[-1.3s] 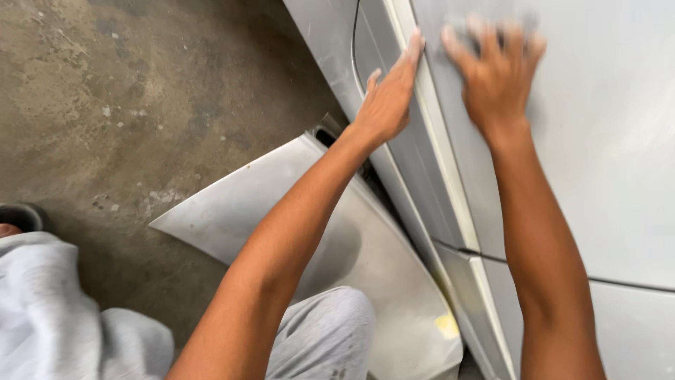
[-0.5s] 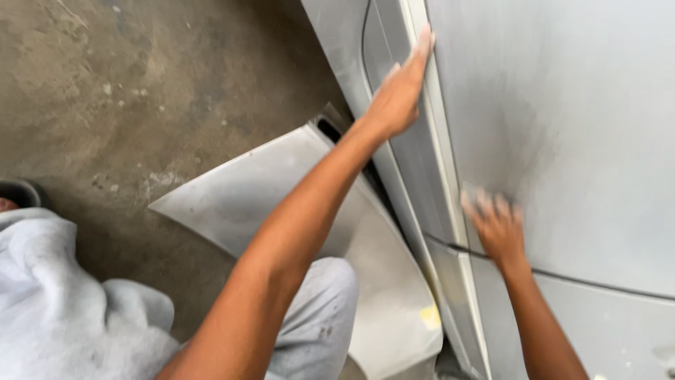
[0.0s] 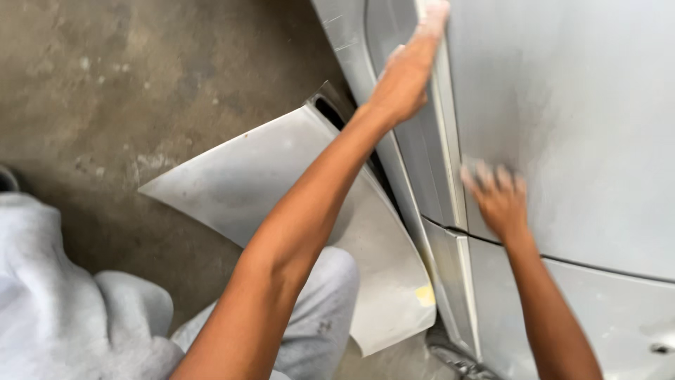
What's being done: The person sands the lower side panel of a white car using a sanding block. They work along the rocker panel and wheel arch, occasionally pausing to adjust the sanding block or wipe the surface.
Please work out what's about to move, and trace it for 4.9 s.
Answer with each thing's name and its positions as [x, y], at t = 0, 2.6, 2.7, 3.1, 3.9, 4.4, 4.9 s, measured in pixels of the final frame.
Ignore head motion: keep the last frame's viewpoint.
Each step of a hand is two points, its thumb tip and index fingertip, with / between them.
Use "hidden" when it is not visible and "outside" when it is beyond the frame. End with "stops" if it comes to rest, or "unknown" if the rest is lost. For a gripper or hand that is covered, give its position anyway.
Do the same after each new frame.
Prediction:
small grey sanding pad: [483, 172] [474, 190] [479, 222] [480, 132] [493, 227] [478, 87] [486, 194]
right hand: [484, 180]/[464, 164] [471, 191]/[453, 179] [478, 223]/[456, 210] [488, 159]/[465, 146] [497, 243]/[476, 223] [482, 96]/[465, 90] [494, 194]/[471, 181]

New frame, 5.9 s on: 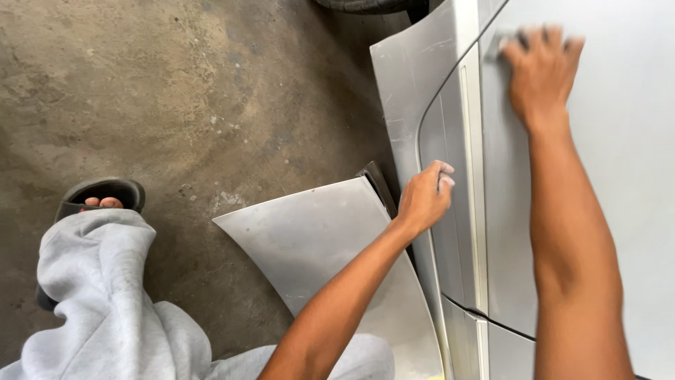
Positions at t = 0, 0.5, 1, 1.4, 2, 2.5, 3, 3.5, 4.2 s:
small grey sanding pad: [510, 44] [511, 77] [508, 85] [504, 160] [514, 99] [511, 116] [509, 128] [521, 149] [496, 35]
left hand: [443, 180]/[449, 170] [409, 139]/[411, 132] [432, 142]/[435, 135] [440, 142]/[442, 137] [434, 139]/[436, 133] [438, 136]/[439, 131] [432, 143]/[434, 137] [444, 147]/[447, 141] [442, 133]/[444, 126]
right hand: [523, 75]/[506, 76] [518, 105]/[495, 100] [510, 108]/[490, 101] [518, 161]/[493, 150] [519, 112]/[499, 106] [517, 123]/[490, 113] [514, 133]/[487, 121] [524, 152]/[495, 141] [523, 66]/[500, 58]

